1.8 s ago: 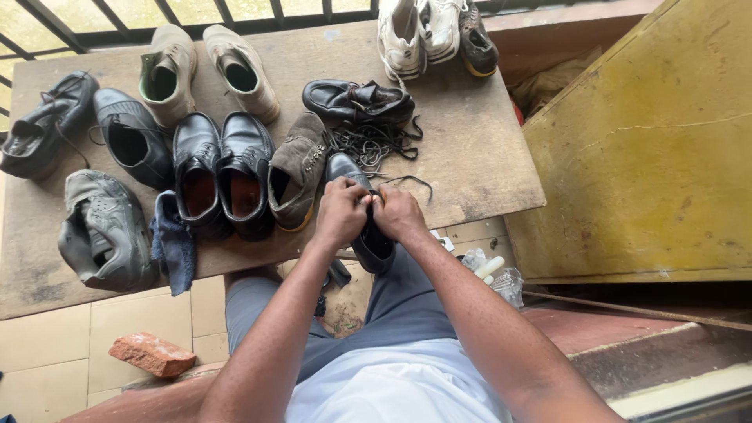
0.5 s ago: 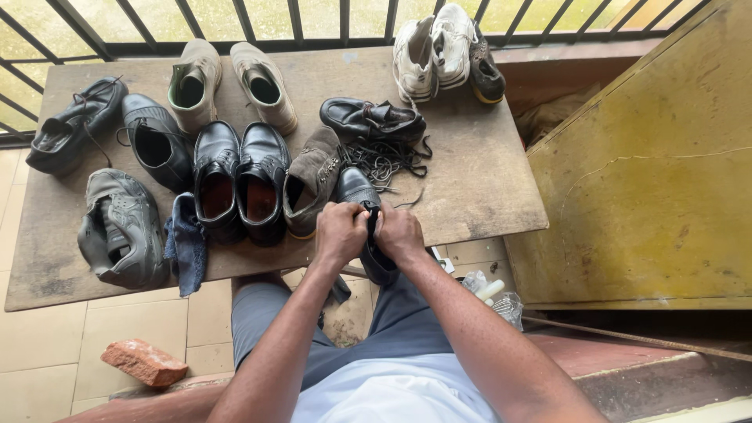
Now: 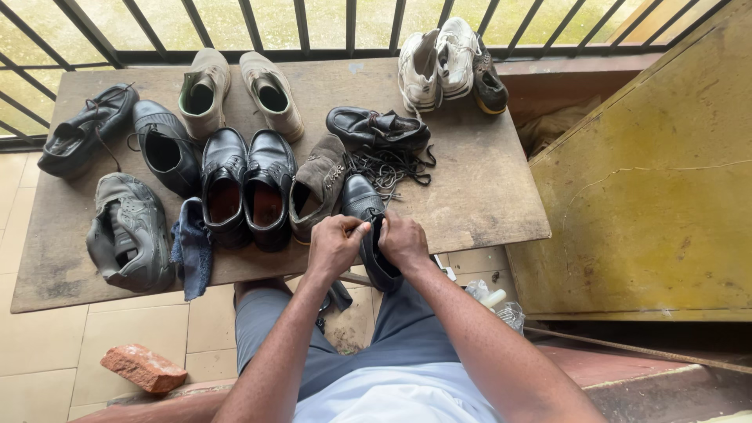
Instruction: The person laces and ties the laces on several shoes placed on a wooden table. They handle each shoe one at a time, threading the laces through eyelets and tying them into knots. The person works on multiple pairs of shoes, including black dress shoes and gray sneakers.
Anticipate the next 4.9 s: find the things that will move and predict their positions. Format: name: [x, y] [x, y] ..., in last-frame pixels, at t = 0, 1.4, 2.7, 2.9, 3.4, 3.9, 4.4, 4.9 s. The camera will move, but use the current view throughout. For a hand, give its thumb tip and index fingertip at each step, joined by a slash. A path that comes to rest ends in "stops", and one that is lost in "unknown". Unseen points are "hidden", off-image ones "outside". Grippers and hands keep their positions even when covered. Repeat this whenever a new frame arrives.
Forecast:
black shoelace: [374, 217] [387, 204] [378, 215] [380, 211] [376, 207] [379, 208] [367, 182] [377, 179]
left hand: [367, 228]/[360, 228] [377, 222]/[369, 219] [382, 223]/[364, 227] [381, 224]/[368, 210] [372, 204]/[368, 205] [370, 202]/[367, 198] [359, 123]/[366, 129] [372, 104]/[379, 110]
right hand: [383, 219]/[385, 217] [378, 227]/[384, 222] [382, 224]/[386, 224] [382, 230]/[386, 221] [387, 221]/[387, 222] [387, 224]/[386, 222] [389, 231]/[384, 227] [380, 216]/[382, 201]

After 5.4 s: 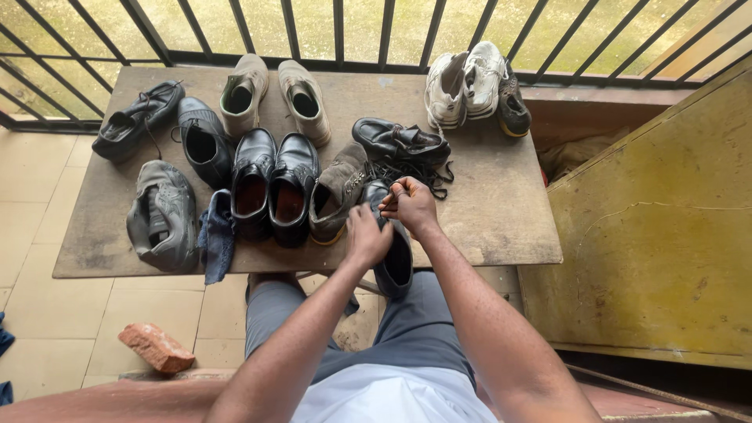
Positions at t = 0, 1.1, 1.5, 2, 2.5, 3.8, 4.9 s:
black dress shoe: [389, 241] [384, 240] [382, 240] [295, 205] [242, 195] [259, 124] hidden
black dress shoe: [204, 142] [204, 142] [204, 142] [204, 142] [204, 142] [204, 142] [197, 113]
left hand: [391, 223]/[370, 207] [386, 256]/[365, 236] [374, 245]/[364, 230] [284, 225]/[273, 207] [223, 219]/[216, 206] [236, 134]/[237, 130] [173, 109]/[156, 110]
right hand: [394, 183]/[390, 190] [400, 213]/[406, 202] [404, 234]/[403, 225] [327, 211]/[323, 194] [288, 199]/[276, 180] [252, 129]/[258, 114] [190, 109]/[197, 100]

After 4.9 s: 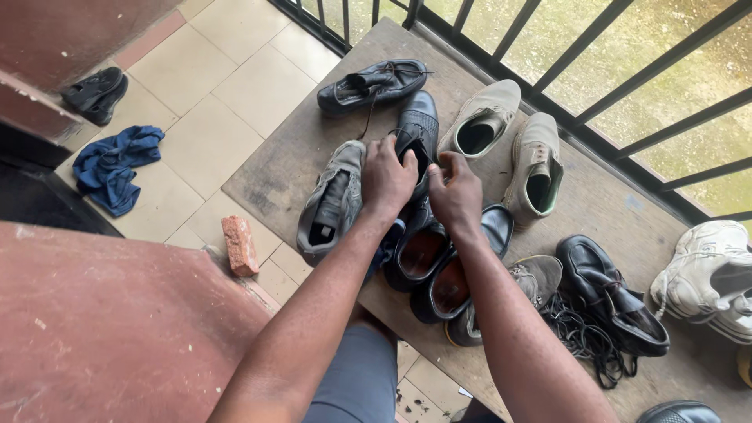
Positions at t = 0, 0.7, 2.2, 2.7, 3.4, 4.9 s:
black dress shoe: [415, 139] [410, 125] [570, 399] [566, 405] [555, 411] [553, 415]
black shoelace: [411, 129] [404, 124] [591, 413] outside outside outside
left hand: [411, 152]/[392, 139] [395, 158]/[387, 155] outside outside outside outside
right hand: [432, 165]/[442, 154] [431, 175]/[433, 171] outside outside outside outside

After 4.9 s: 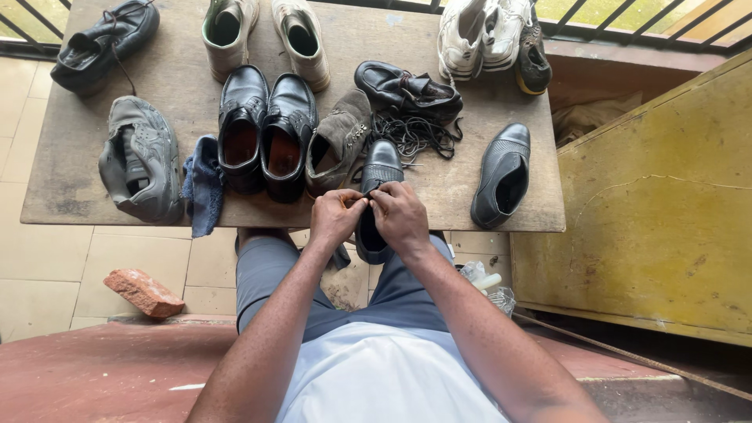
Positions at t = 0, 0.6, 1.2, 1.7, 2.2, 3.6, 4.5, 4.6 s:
black dress shoe: [378, 197] [376, 200] [382, 200] [381, 197] [387, 201] [397, 200] [399, 194] [399, 194]
black shoelace: [369, 196] [373, 195] [395, 196] [401, 194] [414, 195] [419, 191] [418, 182] [412, 183]
left hand: [364, 198]/[362, 194] [369, 199]/[365, 195] [368, 199]/[366, 196] [374, 200]/[367, 188] [384, 197]/[392, 188] [401, 194]/[402, 183] [404, 182]/[402, 178] [398, 179]/[397, 177]
right hand: [371, 200]/[372, 193] [375, 200]/[380, 183] [416, 185]/[412, 184] [417, 194]/[424, 187] [405, 213]/[408, 215] [417, 202]/[415, 210] [417, 197]/[413, 204] [416, 197]/[412, 202]

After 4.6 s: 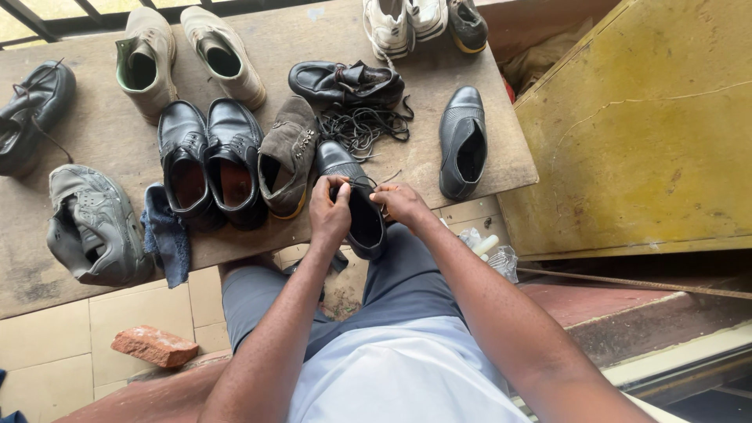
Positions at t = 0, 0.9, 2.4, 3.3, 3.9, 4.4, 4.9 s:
black shoelace: [365, 183] [352, 185] [349, 195] [346, 188] [350, 189] [355, 192] [347, 203]
left hand: [348, 184]/[347, 182] [332, 182]/[332, 182] [351, 202]/[342, 187] [341, 179]/[345, 168] [341, 202]/[335, 196] [347, 206]/[348, 200] [318, 239]/[342, 225]
right hand: [374, 195]/[371, 201] [370, 191]/[370, 200] [360, 199]/[366, 199] [360, 197]/[364, 198] [370, 193]/[368, 184] stops

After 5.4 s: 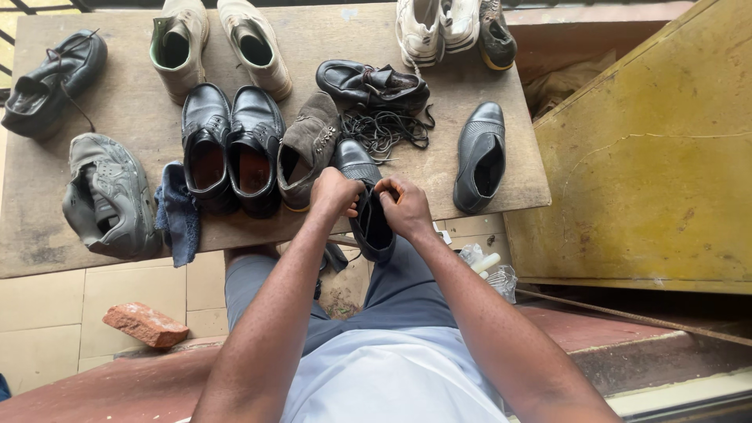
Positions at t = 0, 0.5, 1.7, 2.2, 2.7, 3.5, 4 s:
black shoelace: [364, 190] [362, 189] [376, 202] [374, 216] [372, 200] [371, 214] [373, 232]
left hand: [363, 187]/[355, 195] [361, 177]/[359, 190] [375, 206]/[375, 211] [380, 222]/[375, 217] [364, 203]/[364, 198] [372, 219]/[372, 221] [368, 234]/[371, 235]
right hand: [383, 195]/[380, 190] [371, 207]/[377, 207] [393, 198]/[397, 194] [392, 191]/[393, 188] [382, 198]/[382, 192] [391, 192]/[395, 188] [393, 193]/[394, 190]

